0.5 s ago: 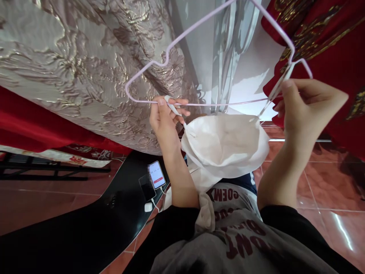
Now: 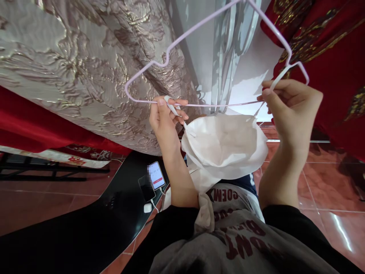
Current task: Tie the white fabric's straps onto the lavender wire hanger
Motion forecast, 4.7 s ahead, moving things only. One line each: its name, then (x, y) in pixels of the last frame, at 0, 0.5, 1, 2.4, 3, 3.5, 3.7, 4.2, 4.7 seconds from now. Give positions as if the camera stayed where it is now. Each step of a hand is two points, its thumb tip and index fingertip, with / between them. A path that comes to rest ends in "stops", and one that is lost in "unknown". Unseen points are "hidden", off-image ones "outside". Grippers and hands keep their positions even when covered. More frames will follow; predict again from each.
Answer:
lavender wire hanger: (229, 55) (233, 57) (239, 58) (238, 59) (241, 56) (242, 57) (242, 55) (245, 56) (246, 56)
white fabric garment with straps: (224, 148) (231, 147) (219, 147) (223, 149) (225, 150) (232, 147) (235, 145) (233, 147) (230, 149)
left hand: (159, 90)/(172, 106) (160, 89)/(174, 106) (142, 109)/(136, 94) (179, 76)/(166, 68) (159, 106)/(156, 106) (165, 100)/(163, 108) (163, 100)/(162, 108) (159, 99)/(161, 108) (159, 99)/(163, 109)
right hand: (266, 93)/(263, 84) outside (243, 105)/(241, 94) (241, 112)/(239, 100) (261, 107)/(264, 96) (300, 82)/(311, 73) (307, 72)/(317, 70) (302, 53)/(307, 55) (265, 73)/(262, 58)

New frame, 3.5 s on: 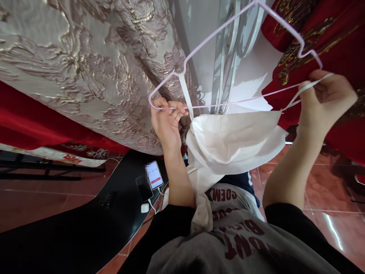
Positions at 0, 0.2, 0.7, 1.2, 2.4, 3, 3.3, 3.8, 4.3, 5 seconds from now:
white fabric garment with straps: (232, 148) (234, 146) (233, 147) (231, 149) (231, 147) (220, 148) (223, 147) (224, 148) (233, 149) (224, 149)
left hand: (167, 99)/(165, 107) (166, 99)/(164, 107) (162, 97)/(163, 107) (162, 97)/(165, 107) (126, 73)/(130, 53) (166, 99)/(167, 99) (156, 97)/(171, 98) (163, 96)/(175, 102) (161, 94)/(171, 103) (145, 102)/(106, 92)
right hand: (298, 86)/(309, 78) (305, 76)/(315, 75) (303, 58)/(306, 60) (267, 76)/(264, 61) (233, 115)/(225, 110) (251, 111)/(249, 97) (275, 91)/(273, 85) (291, 71)/(289, 72) (348, 114)/(338, 102) (262, 107)/(253, 117)

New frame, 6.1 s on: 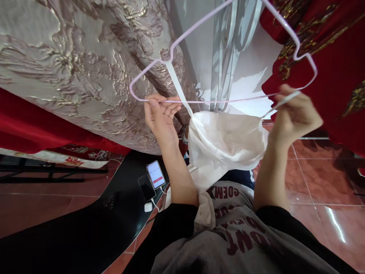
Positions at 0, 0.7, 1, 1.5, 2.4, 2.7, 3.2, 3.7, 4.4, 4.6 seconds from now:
lavender wire hanger: (234, 52) (242, 51) (240, 52) (246, 52) (244, 52) (241, 48) (216, 45) (212, 47) (220, 49) (219, 50)
left hand: (150, 96)/(163, 103) (153, 93)/(164, 103) (155, 92)/(166, 103) (175, 97)/(184, 102) (117, 80)/(127, 67) (158, 97)/(156, 91) (168, 76)/(168, 80) (157, 82)/(167, 77) (166, 88)/(175, 96) (167, 86)/(176, 97)

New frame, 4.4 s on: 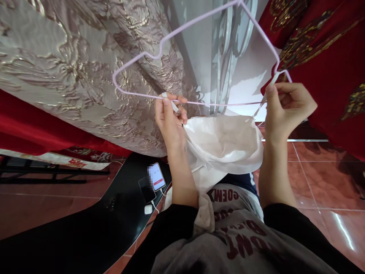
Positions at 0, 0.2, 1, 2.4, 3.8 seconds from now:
lavender wire hanger: (217, 56) (216, 57) (219, 58) (243, 58) (241, 60)
white fabric garment with straps: (221, 149) (221, 149) (223, 145) (223, 150) (230, 150)
left hand: (165, 93)/(174, 101) (166, 91)/(175, 102) (165, 95)/(174, 104) (144, 80)/(158, 89) (156, 96)/(170, 110)
right hand: (269, 85)/(268, 90) (276, 82)/(274, 86) (349, 79)/(355, 61) (252, 109)/(245, 90) (282, 96)/(280, 78)

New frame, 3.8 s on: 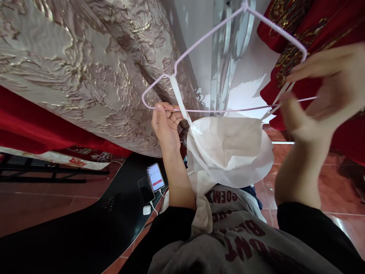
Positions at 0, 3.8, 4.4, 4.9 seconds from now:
left hand: (156, 98)/(170, 111) (153, 99)/(119, 80) (151, 80)/(135, 70) (160, 99)/(170, 110)
right hand: (278, 100)/(276, 82) (266, 103)/(253, 85) (239, 115)/(240, 102) (297, 98)/(320, 80)

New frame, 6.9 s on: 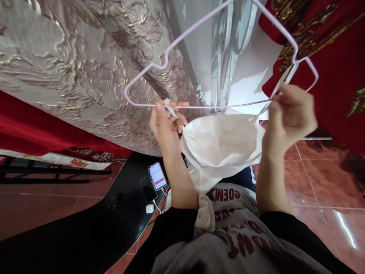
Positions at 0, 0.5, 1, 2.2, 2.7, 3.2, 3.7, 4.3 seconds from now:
lavender wire hanger: (231, 56) (229, 56) (232, 56) (242, 59) (239, 55) (238, 55) (241, 58) (242, 62)
white fabric garment with straps: (220, 148) (224, 149) (232, 147) (227, 150) (225, 150) (233, 149) (230, 149) (220, 150)
left hand: (158, 95)/(175, 108) (148, 100)/(170, 110) (151, 100)/(170, 111) (161, 64)/(164, 75) (158, 99)/(169, 108) (152, 99)/(166, 110) (154, 99)/(166, 110) (153, 109)/(175, 120)
right hand: (270, 105)/(276, 88) (280, 78)/(274, 85) (331, 90)/(359, 66) (243, 116)/(244, 115) (254, 105)/(259, 95) (300, 82)/(318, 59) (278, 79)/(298, 57) (224, 121)/(220, 109)

